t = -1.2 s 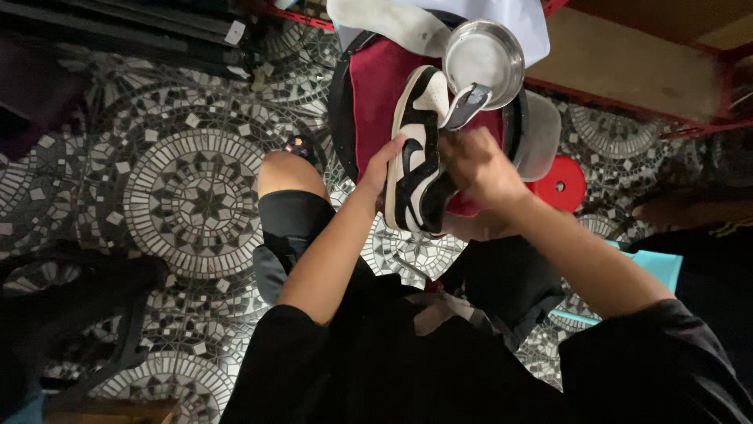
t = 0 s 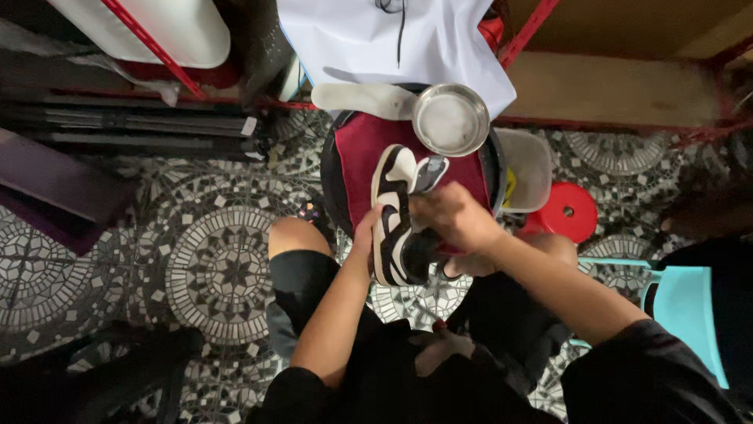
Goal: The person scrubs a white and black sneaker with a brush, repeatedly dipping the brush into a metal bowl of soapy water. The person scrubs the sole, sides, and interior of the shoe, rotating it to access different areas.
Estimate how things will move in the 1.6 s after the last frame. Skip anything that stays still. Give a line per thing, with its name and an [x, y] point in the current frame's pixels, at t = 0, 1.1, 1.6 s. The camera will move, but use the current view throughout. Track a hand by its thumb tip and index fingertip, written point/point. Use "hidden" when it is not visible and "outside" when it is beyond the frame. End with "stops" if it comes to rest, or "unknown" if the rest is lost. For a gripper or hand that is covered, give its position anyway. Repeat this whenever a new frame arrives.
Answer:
wooden scrub brush: [418, 214] [428, 229] [415, 254]
left hand: [388, 210]/[395, 213] [384, 217]/[391, 220] [371, 210]/[381, 216]
right hand: [427, 232]/[412, 218] [433, 234]/[420, 222] [439, 253]/[439, 238]

